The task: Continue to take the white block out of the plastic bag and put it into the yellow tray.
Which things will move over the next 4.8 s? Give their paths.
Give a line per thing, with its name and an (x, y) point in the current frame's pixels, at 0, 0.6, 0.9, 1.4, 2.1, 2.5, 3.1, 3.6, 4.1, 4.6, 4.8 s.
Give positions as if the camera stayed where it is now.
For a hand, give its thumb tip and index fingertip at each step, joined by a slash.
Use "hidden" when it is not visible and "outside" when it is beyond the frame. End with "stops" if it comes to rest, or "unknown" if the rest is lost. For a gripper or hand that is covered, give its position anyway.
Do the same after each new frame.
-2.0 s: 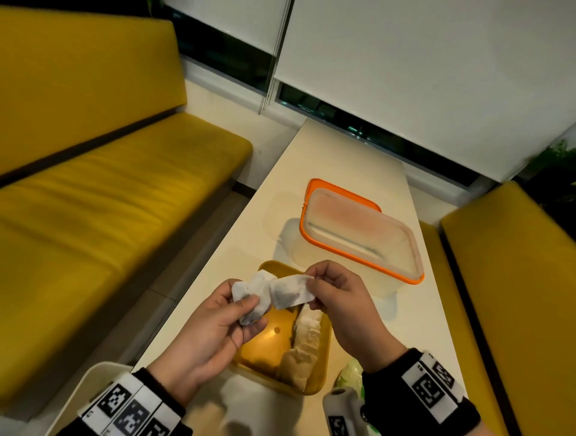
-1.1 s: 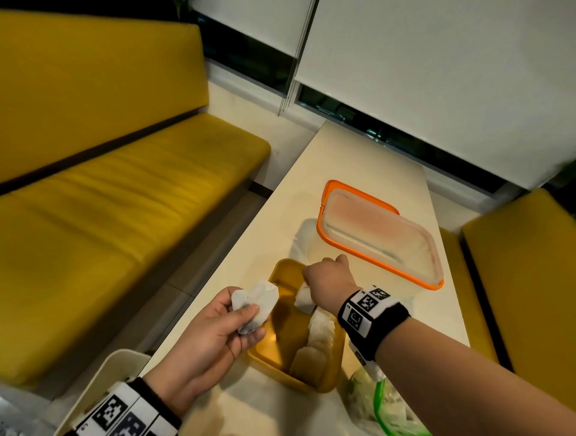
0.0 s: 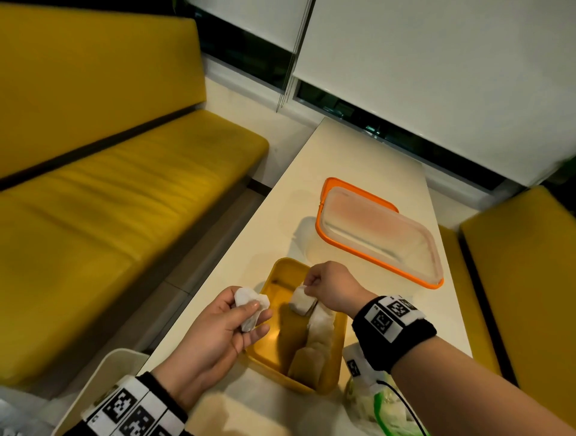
white block: hidden hidden hidden (296, 302) (299, 309) (298, 316) hidden hidden hidden hidden hidden
white block: (252, 306) (256, 305) (272, 306) (266, 314) (260, 323) (266, 320) (289, 308) (297, 310) stops
left hand: (259, 302)/(258, 298) (256, 293)/(263, 290) (280, 302)/(284, 295) (286, 315)/(284, 312) (265, 318)/(272, 309) (265, 322)/(274, 300) (278, 328)/(279, 308) (280, 338)/(283, 324) (281, 340)/(286, 327) (370, 367)/(374, 358) (395, 401)/(387, 384)
right hand: (306, 288)/(305, 286) (289, 267)/(291, 274) (275, 293)/(277, 292) (303, 289)/(302, 287) (312, 294)/(306, 296) (279, 280)/(283, 288) (295, 301)/(296, 299) (310, 293)/(307, 295) (387, 257)/(384, 259) (425, 410)/(420, 398) (417, 421)/(405, 417)

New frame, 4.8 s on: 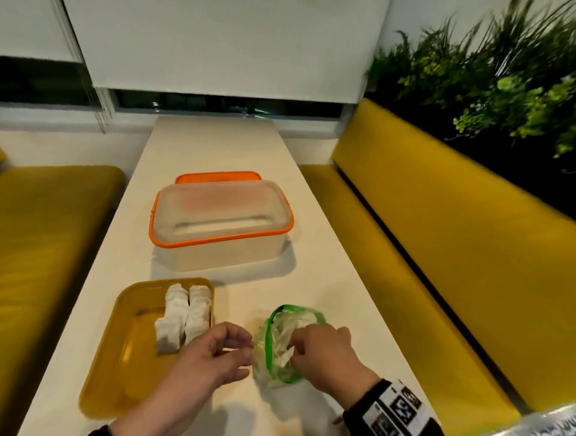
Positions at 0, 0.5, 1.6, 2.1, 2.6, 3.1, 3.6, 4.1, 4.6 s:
clear plastic bag with green rim: (281, 345) (283, 346) (282, 351) (289, 354) (282, 368) stops
white block: hidden hidden hidden hidden hidden (171, 320) (166, 343) (130, 369) hidden
white block: hidden hidden hidden (300, 327) (263, 329) (87, 364) (31, 407) (59, 386) (145, 363)
left hand: (257, 357)/(251, 345) (266, 347)/(269, 335) (273, 344)/(276, 334) (279, 345)/(276, 327) (261, 318)/(262, 316) (112, 360)/(112, 345) (66, 396)/(60, 386) (82, 375)/(84, 368) (96, 368)/(87, 352)
right hand: (300, 352)/(293, 355) (295, 340)/(281, 318) (292, 367)/(286, 356) (303, 321)/(305, 324) (278, 313)/(279, 317) (179, 305)/(172, 316) (170, 330)/(168, 327) (89, 342)/(104, 344) (158, 339)/(150, 348)

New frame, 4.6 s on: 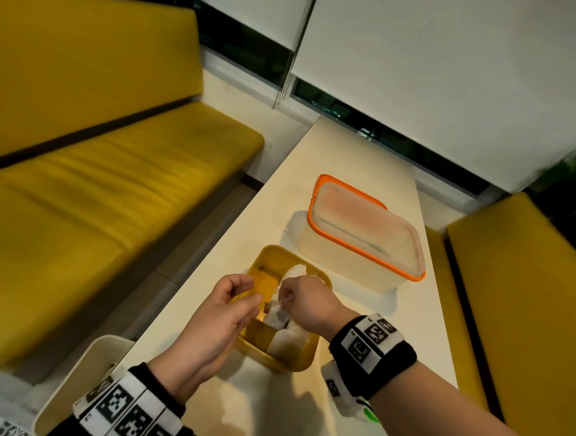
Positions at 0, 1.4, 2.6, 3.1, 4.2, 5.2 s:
white block: (277, 314) (299, 309) (299, 309) (299, 309) hidden hidden
white block: hidden hidden (432, 364) (384, 363) (219, 312) (249, 303)
left hand: (260, 296)/(258, 280) (325, 338)/(333, 336) (442, 377)/(448, 368) (385, 368)/(386, 354) (229, 319)/(233, 317) (265, 318)/(267, 311)
right hand: (288, 301)/(278, 303) (386, 403)/(385, 391) (427, 362)/(435, 353) (376, 370)/(385, 372) (285, 308)/(276, 306) (280, 307)/(280, 306)

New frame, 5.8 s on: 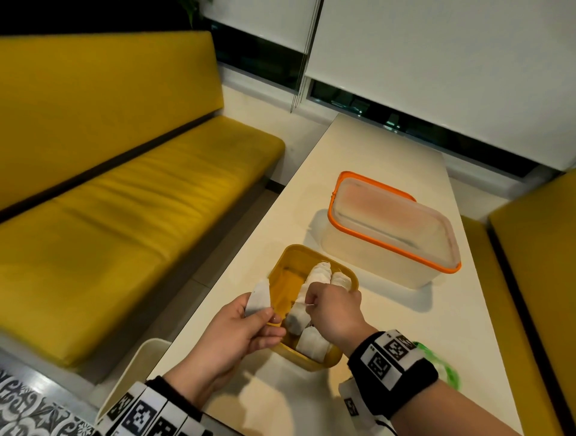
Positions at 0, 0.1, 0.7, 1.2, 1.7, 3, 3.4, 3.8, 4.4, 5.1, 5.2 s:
clear plastic bag with green rim: (439, 367) (439, 367) (439, 367) (439, 367) (439, 367) (475, 406) (482, 411) (461, 418) (430, 412) (418, 406) (419, 407)
white block: (258, 298) (259, 297) (277, 302) (294, 327) (290, 330) stops
left hand: (272, 309)/(276, 305) (272, 309)/(275, 306) (285, 310)/(293, 314) (274, 307)/(275, 302) (272, 312)/(275, 310) (386, 376)/(401, 357) (383, 374)/(414, 376) (410, 406)/(402, 367) (392, 416)/(394, 354) (393, 419)/(387, 363) (395, 422)/(389, 365)
right hand: (311, 299)/(303, 300) (309, 300)/(301, 300) (277, 298)/(271, 285) (294, 309)/(292, 307) (300, 319)/(296, 308) (424, 383)/(439, 353) (453, 421)/(443, 384) (449, 416)/(434, 386) (436, 409)/(432, 383) (438, 414)/(427, 389) (443, 399)/(437, 396)

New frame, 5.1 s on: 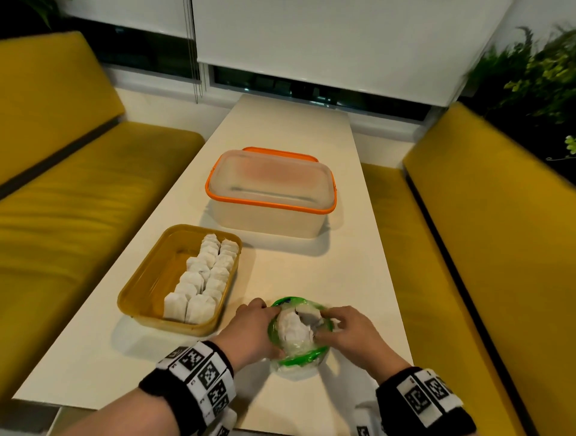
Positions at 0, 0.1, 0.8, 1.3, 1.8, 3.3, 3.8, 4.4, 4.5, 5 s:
white block: hidden hidden (293, 326) (315, 293) (243, 283) (129, 283) (178, 241) (192, 247) (193, 250) (183, 248)
left hand: (284, 353)/(281, 308) (285, 355)/(282, 310) (290, 353)/(284, 310) (297, 306)/(304, 298) (240, 293)/(241, 290) (111, 285)/(115, 293) (119, 278)/(122, 263) (104, 290)/(109, 280) (106, 290)/(109, 281) (117, 292)/(121, 282)
right hand: (311, 335)/(313, 318) (309, 320)/(317, 321) (295, 329)/(300, 324) (314, 296)/(311, 299) (246, 279)/(245, 271) (161, 228)/(165, 231) (161, 221)/(159, 223) (193, 227)/(188, 232) (191, 228)/(188, 233) (172, 227)/(175, 236)

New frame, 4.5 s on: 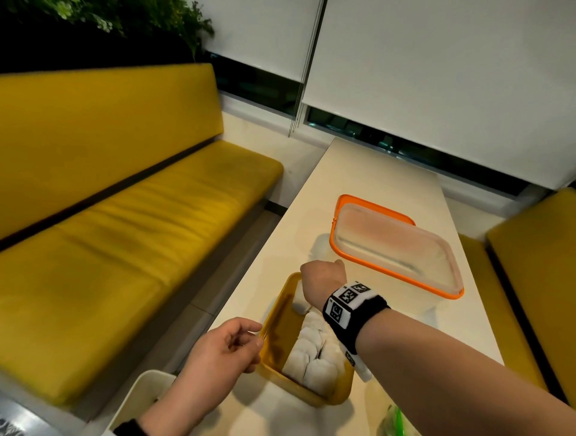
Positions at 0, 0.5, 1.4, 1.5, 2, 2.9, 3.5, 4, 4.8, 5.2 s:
clear plastic bag with green rim: (392, 423) (392, 423) (409, 431) (409, 431) outside outside stops
white block: hidden hidden hidden hidden hidden (405, 387) (302, 295) (298, 301) hidden hidden
white block: hidden hidden (425, 431) (430, 434) outside (382, 347) (245, 320) (231, 319) (285, 301) (293, 307)
left hand: (259, 340)/(264, 332) (272, 346)/(277, 336) outside/(450, 434) outside/(443, 434) outside/(439, 427) (399, 376)/(398, 349) (254, 326)/(261, 325) (240, 330)/(244, 323) (271, 321)/(272, 309) (261, 329)/(263, 324)
right hand: (315, 280)/(308, 282) (309, 280)/(305, 287) outside outside outside (414, 374)/(423, 373) (309, 280)/(301, 281) (313, 282)/(306, 282) (289, 284)/(287, 285) (302, 291)/(299, 294)

